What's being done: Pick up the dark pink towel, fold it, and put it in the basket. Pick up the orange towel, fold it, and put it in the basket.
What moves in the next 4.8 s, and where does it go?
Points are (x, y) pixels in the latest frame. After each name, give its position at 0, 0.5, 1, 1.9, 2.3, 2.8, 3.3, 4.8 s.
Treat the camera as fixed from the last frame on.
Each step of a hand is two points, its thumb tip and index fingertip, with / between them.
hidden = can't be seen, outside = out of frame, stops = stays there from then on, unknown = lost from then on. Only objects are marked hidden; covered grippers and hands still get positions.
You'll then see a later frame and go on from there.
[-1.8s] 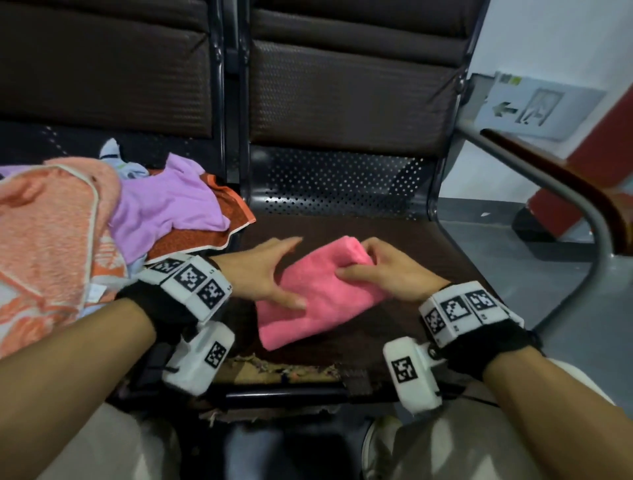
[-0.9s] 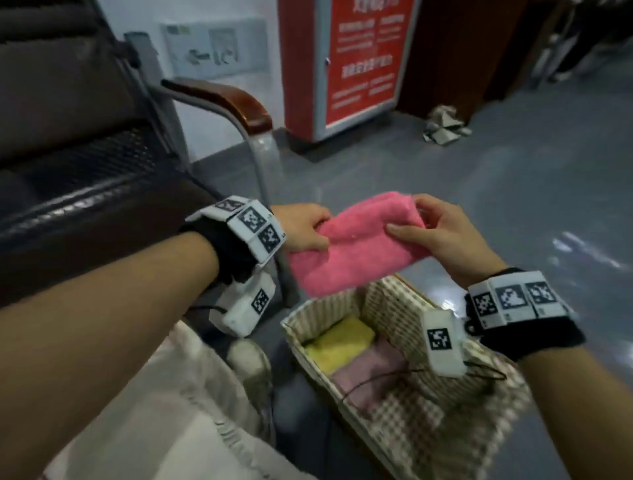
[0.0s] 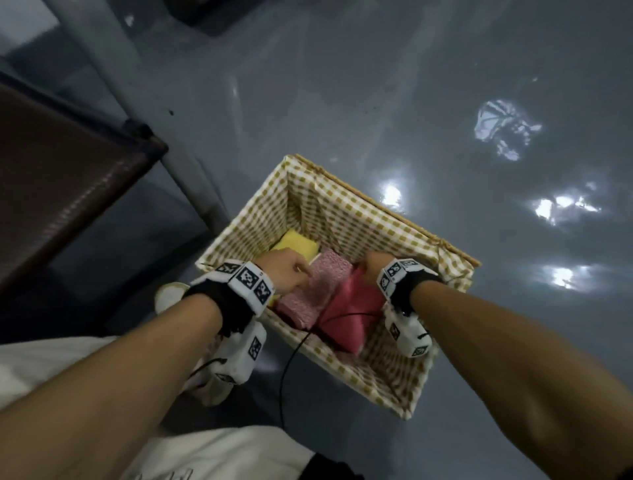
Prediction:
dark pink towel: (351, 309) (338, 338) hidden hidden hidden hidden hidden hidden
left hand: (309, 272)/(314, 275) outside unknown
right hand: (362, 277)/(364, 276) (103, 131)/(106, 131) outside unknown

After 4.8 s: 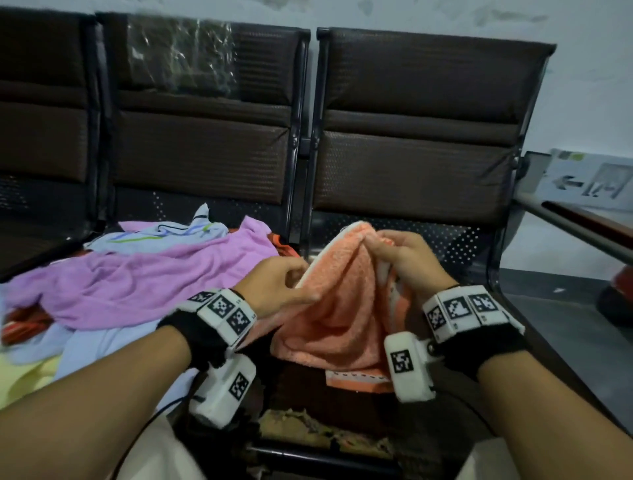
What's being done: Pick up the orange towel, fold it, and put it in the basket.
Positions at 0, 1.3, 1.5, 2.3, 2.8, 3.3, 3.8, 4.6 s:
orange patterned towel: (338, 307) (353, 318) (349, 322) (344, 323) (312, 333) (329, 333) (333, 328) (359, 277)
left hand: (320, 294)/(309, 287) (331, 244)/(341, 246) (336, 247)/(340, 243) (326, 249)/(336, 244) (260, 238)/(275, 239) (257, 233)/(274, 223) (229, 232)/(247, 228) (239, 169)/(258, 165)
right hand: (364, 236)/(365, 253) (366, 264)/(373, 271) (342, 268)/(347, 276) (345, 257)/(360, 273) (398, 331)/(428, 328) (396, 287)/(400, 293) (427, 299)/(430, 275) (507, 184)/(508, 184)

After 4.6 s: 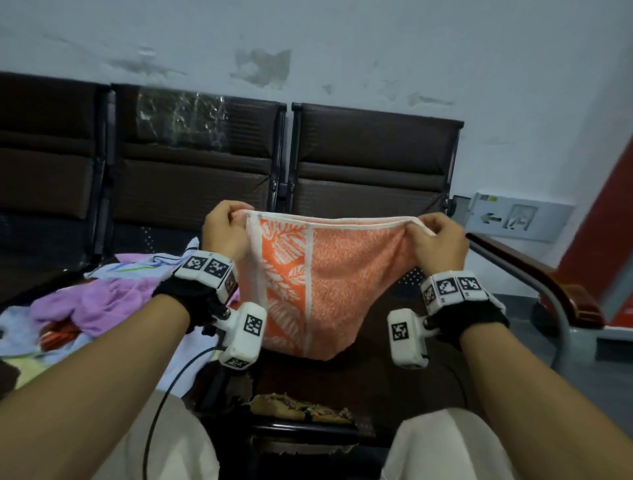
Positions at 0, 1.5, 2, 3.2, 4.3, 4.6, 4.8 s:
orange patterned towel: (318, 279) (314, 334) (312, 334) (316, 341) (315, 335) (333, 314) (336, 266)
left hand: (239, 212)/(252, 209) (238, 251)/(250, 249) (235, 251)/(246, 248) (305, 263)/(311, 259) (290, 254)/(301, 249) (296, 227)/(303, 208) (286, 168)/(298, 157)
right hand: (411, 221)/(412, 221) (385, 270)/(386, 267) (394, 280)/(397, 271) (324, 257)/(327, 265) (333, 288)/(340, 268) (363, 237)/(358, 232) (375, 177)/(369, 180)

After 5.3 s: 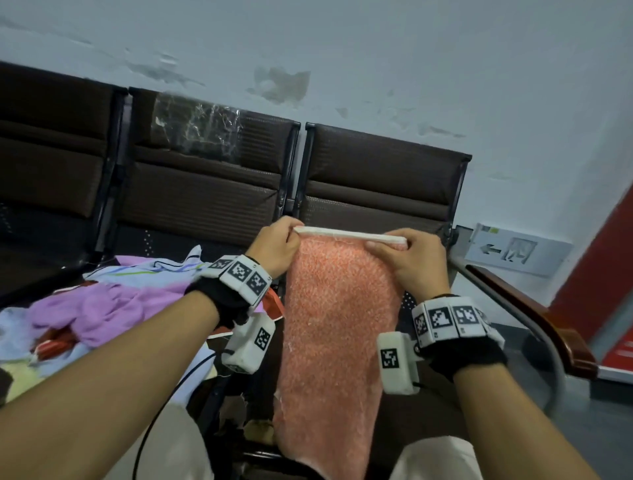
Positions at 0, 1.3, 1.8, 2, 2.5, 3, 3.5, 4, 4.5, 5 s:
orange patterned towel: (334, 346) (342, 402) (337, 391) (335, 388) (344, 396) (335, 399) (330, 398) (362, 373) outside outside
left hand: (297, 230)/(303, 225) (318, 348)/(314, 343) (310, 366)/(302, 336) (314, 373)/(318, 346) (318, 413)/(323, 403) (307, 383)/(313, 368) (301, 381)/(295, 373) (391, 384)/(382, 344) outside/(594, 479) outside
right hand: (367, 243)/(377, 243) (368, 395)/(374, 375) (365, 374)/(370, 357) (347, 410)/(352, 390) (368, 422)/(366, 416) (361, 390)/(364, 396) (357, 386)/(375, 398) (395, 346)/(402, 335) outside outside

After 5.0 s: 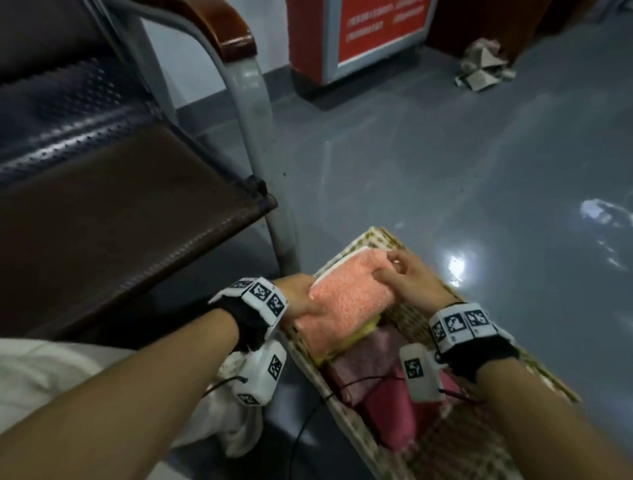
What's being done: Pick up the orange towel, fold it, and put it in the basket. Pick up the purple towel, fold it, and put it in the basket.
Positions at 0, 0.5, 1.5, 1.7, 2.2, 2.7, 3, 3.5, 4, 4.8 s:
orange patterned towel: (346, 299) (336, 318) hidden hidden hidden hidden hidden hidden hidden hidden
left hand: (328, 310)/(321, 300) (324, 305)/(327, 301) outside outside outside outside outside outside outside outside
right hand: (374, 272)/(377, 259) (366, 301)/(368, 291) outside outside outside outside outside outside (36, 244)/(42, 228) outside

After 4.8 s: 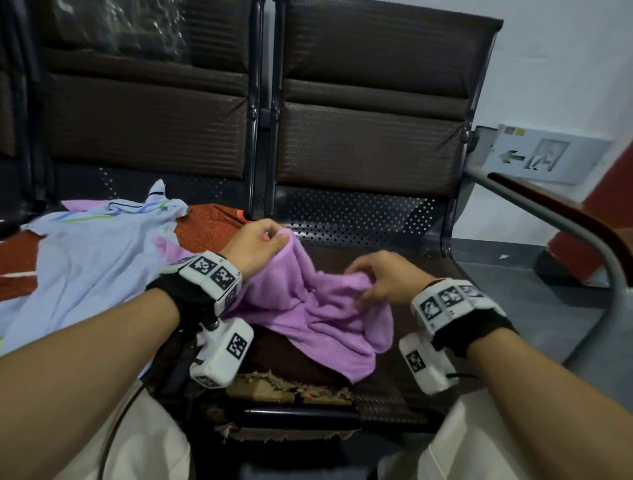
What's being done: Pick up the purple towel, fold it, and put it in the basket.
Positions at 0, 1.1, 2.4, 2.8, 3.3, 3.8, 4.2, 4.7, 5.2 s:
purple towel: (307, 305) (309, 295) (306, 294) (305, 298) (303, 295) (301, 297) (296, 285) (253, 295) (263, 302)
left hand: (289, 233)/(287, 238) (306, 230)/(313, 219) (285, 217)/(285, 223) (291, 233)/(292, 233) (302, 233)/(307, 241) (299, 244)/(308, 241) (273, 211)/(288, 212) (174, 201)/(198, 206) (162, 209)/(183, 199)
right hand: (356, 309)/(341, 281) (313, 268)/(311, 232) (347, 276)/(330, 258) (334, 256)/(325, 260) (308, 240)/(317, 256) (309, 231)/(323, 257) (312, 256)/(342, 269) (357, 281)/(370, 279) (401, 271)/(386, 270)

